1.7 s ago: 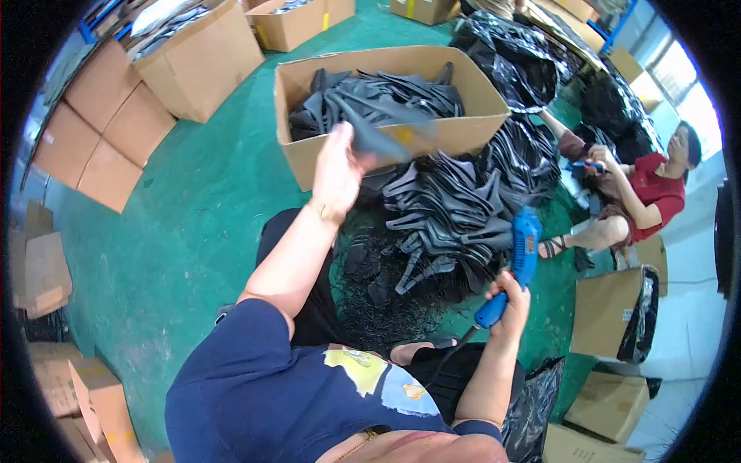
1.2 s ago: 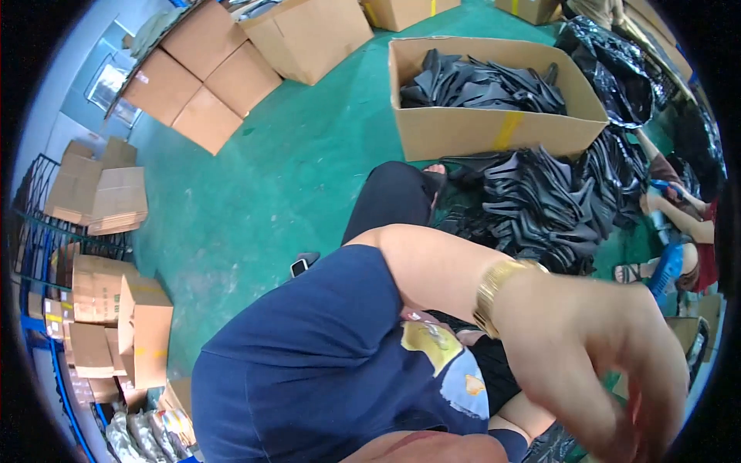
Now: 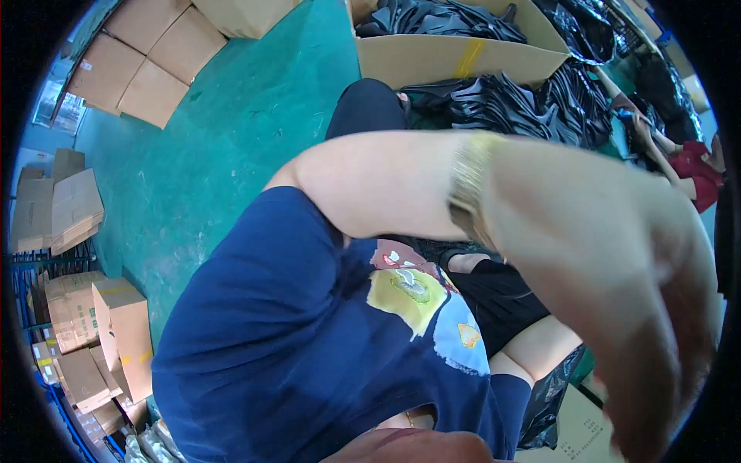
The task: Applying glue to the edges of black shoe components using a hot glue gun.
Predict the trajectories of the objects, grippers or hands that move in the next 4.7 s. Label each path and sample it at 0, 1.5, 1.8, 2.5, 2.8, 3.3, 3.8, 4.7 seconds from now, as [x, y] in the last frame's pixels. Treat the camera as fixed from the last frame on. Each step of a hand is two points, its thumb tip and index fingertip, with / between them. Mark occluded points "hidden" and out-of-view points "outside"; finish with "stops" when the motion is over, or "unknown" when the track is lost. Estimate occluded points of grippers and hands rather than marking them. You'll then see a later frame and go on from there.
blue corded electric hand tool: hidden [645, 286] [631, 242] [613, 247] [617, 208] [630, 186] [622, 198] [601, 175]
black V-shaped shoe component: [486, 165] [486, 165] [486, 165] [486, 165] [486, 165] [478, 173] [472, 178] [442, 155]
left hand: [622, 412]/[648, 397] [344, 213]/[332, 206] [342, 184]/[328, 181] [358, 192]/[347, 186] [367, 200]/[362, 189] [482, 186]/[481, 177] [459, 188]/[458, 192] [434, 167]/[417, 180]
right hand: [646, 244]/[643, 238] [641, 276]/[638, 273] [630, 234]/[624, 234] [611, 242]/[605, 238] [612, 205]/[604, 198] [629, 195]/[621, 185] [618, 204]/[611, 195] [596, 180]/[590, 176]

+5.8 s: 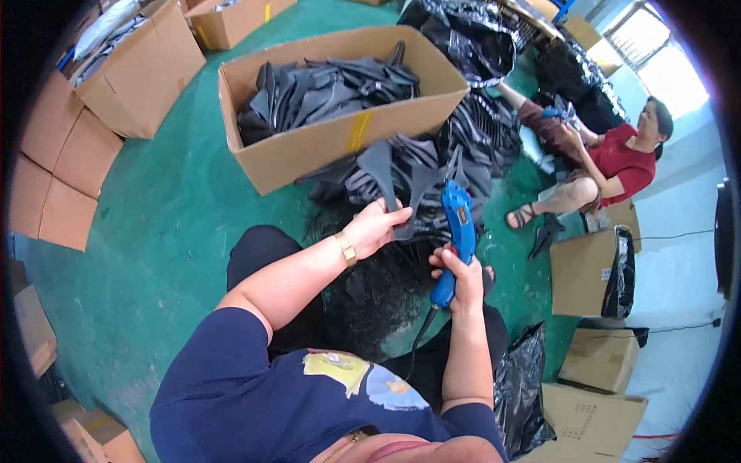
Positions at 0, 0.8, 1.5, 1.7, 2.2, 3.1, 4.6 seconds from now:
blue corded electric hand tool: [459, 237] [466, 239] [458, 236] [459, 258] [431, 272] [439, 251] [426, 262]
black V-shaped shoe component: [399, 185] [427, 177] [388, 175] [441, 196] [373, 140] [404, 170] [381, 217]
left hand: [410, 210]/[402, 212] [381, 254]/[385, 225] [426, 220]/[428, 228] [410, 218]/[401, 203] [378, 161]/[398, 166] [404, 191]/[419, 201] [383, 184]/[394, 200]
right hand: [445, 252]/[447, 247] [444, 252]/[451, 243] [445, 255]/[443, 245] [446, 273]/[444, 263] [426, 295]/[423, 294] [432, 269]/[427, 268] [419, 286]/[417, 282]

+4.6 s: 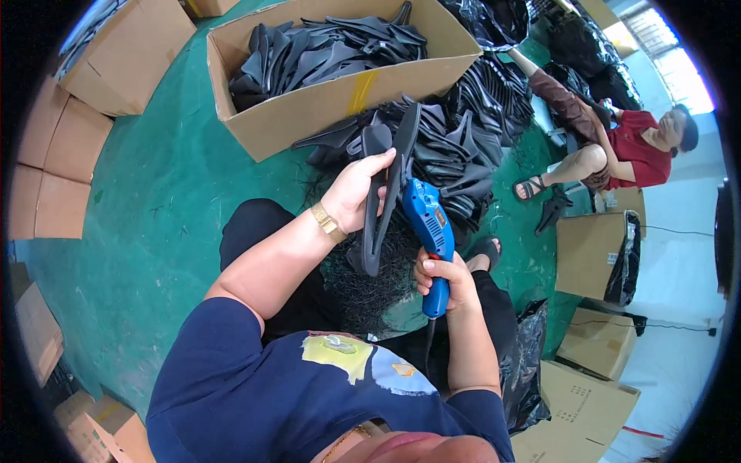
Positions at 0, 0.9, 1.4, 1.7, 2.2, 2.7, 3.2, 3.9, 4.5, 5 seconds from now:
blue corded electric hand tool: [435, 238] [457, 229] [493, 207] [511, 210] [488, 206] [449, 226] [453, 221] [449, 241] [467, 222] [470, 205]
black V-shaped shoe component: [386, 185] [391, 205] [417, 214] [425, 207] [408, 175] [385, 149] [392, 138] [404, 119] [425, 143] [425, 168]
left hand: [389, 150]/[401, 168] [400, 185]/[408, 205] [418, 218]/[417, 197] [397, 236]/[430, 222] [431, 181]/[441, 186] [402, 140]/[417, 148] [408, 146]/[421, 150] [407, 144]/[416, 127] [425, 181]/[436, 150] [438, 181]/[445, 183]
right hand: [427, 264]/[425, 259] [448, 252]/[447, 253] [477, 223]/[472, 212] [487, 220]/[490, 210] [471, 223]/[469, 214] [437, 253]/[437, 252] [442, 249]/[444, 251] [443, 268]/[437, 264] [462, 246]/[456, 245] [457, 225]/[454, 216]

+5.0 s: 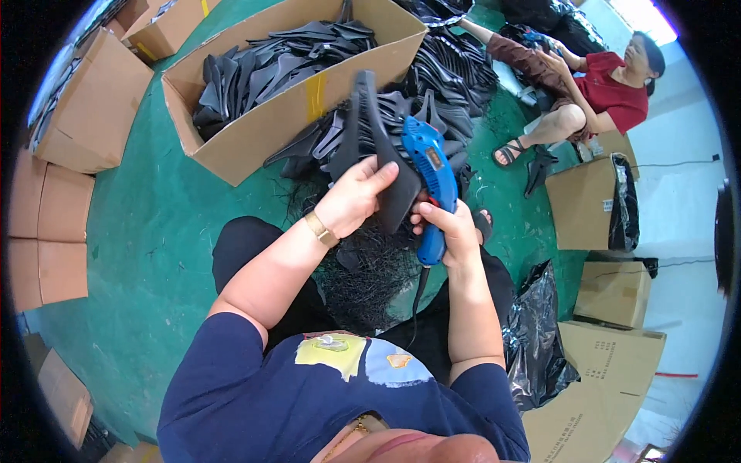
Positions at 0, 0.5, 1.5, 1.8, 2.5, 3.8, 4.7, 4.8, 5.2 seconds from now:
blue corded electric hand tool: [435, 183] [418, 214] [412, 222] [414, 217] [426, 195] [448, 179] [415, 206] [422, 201] [420, 218]
black V-shaped shoe component: [380, 156] [341, 132] [352, 129] [364, 147] [379, 177] [349, 146] [314, 144] [319, 138] [303, 95]
left hand: [394, 166]/[404, 167] [335, 128]/[348, 111] [349, 130]/[359, 109] [360, 143]/[375, 125] [375, 173]/[387, 155] [397, 175]/[403, 176] [350, 140]/[358, 144] [356, 144]/[363, 146] [346, 128]/[354, 104]
right hand: [425, 205]/[422, 197] [414, 242]/[412, 238] [410, 249]/[406, 245] [410, 243]/[408, 241] [418, 217]/[418, 221] [433, 199]/[431, 192] [409, 235]/[412, 236] [418, 229]/[416, 229] [419, 244]/[413, 242]

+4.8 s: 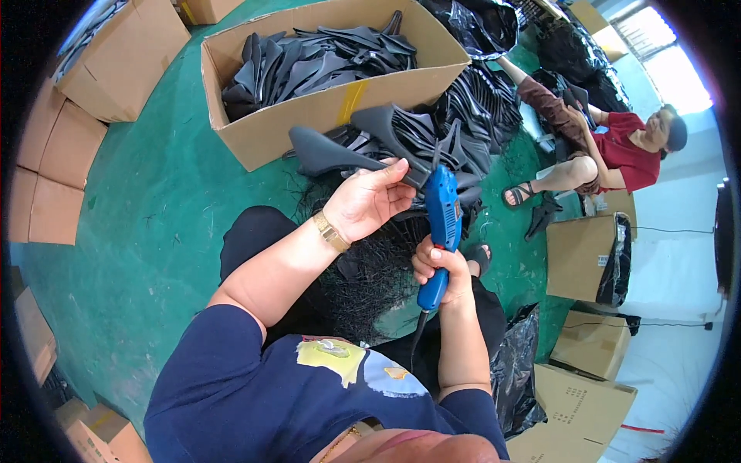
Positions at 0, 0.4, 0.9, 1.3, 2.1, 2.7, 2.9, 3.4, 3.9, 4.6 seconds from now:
blue corded electric hand tool: [443, 227] [439, 243] [433, 246] [441, 238] [517, 214] [470, 215] [455, 236] [443, 239] [447, 236] [437, 242]
black V-shaped shoe component: [361, 146] [355, 100] [384, 100] [397, 113] [443, 191] [416, 211] [389, 179] [389, 180] [388, 184] [382, 183]
left hand: [395, 160]/[401, 164] [391, 143]/[400, 122] [401, 157]/[416, 127] [410, 183]/[424, 149] [412, 267]/[436, 233] [420, 179]/[428, 175] [385, 141]/[395, 139] [384, 144]/[394, 137] [395, 157]/[410, 143] [390, 153]/[402, 135]
right hand: [435, 253]/[431, 252] [434, 267]/[427, 264] [430, 273]/[423, 271] [434, 264]/[431, 265] [503, 224]/[494, 216] [458, 234]/[454, 226] [452, 262]/[443, 256] [435, 264]/[432, 261] [439, 259]/[438, 260] [430, 266]/[426, 263]

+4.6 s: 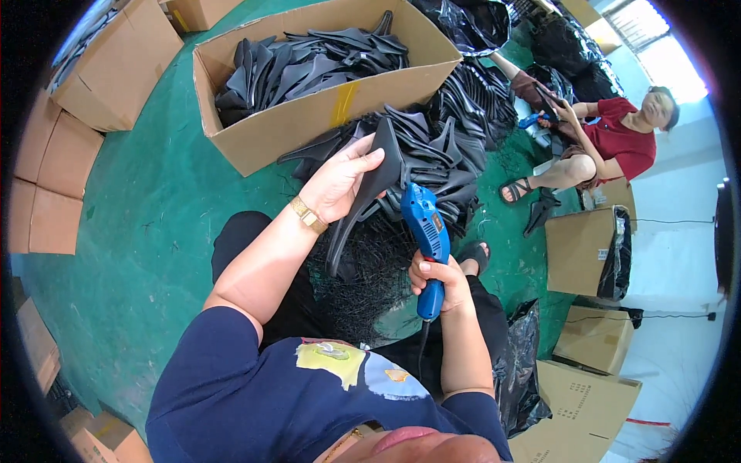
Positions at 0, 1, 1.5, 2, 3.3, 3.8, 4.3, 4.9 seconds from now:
blue corded electric hand tool: [431, 241] [427, 247] [444, 229] [433, 243] [457, 215] [444, 231] [397, 254] [400, 243]
black V-shaped shoe component: [373, 183] [375, 181] [387, 204] [390, 167] [400, 158] [355, 138] [327, 128] [344, 129]
left hand: [380, 152]/[392, 134] [384, 159]/[400, 143] [399, 185]/[417, 170] [395, 156]/[405, 166] [396, 174]/[390, 152] [362, 137]/[365, 129] [323, 112]/[345, 111] [342, 125]/[361, 108]
right hand: [424, 265]/[421, 262] [423, 276]/[421, 273] [437, 252]/[436, 255] [429, 269]/[424, 267] [443, 230]/[441, 224] [439, 262]/[429, 252] [397, 282]/[392, 278] [401, 270]/[398, 270]

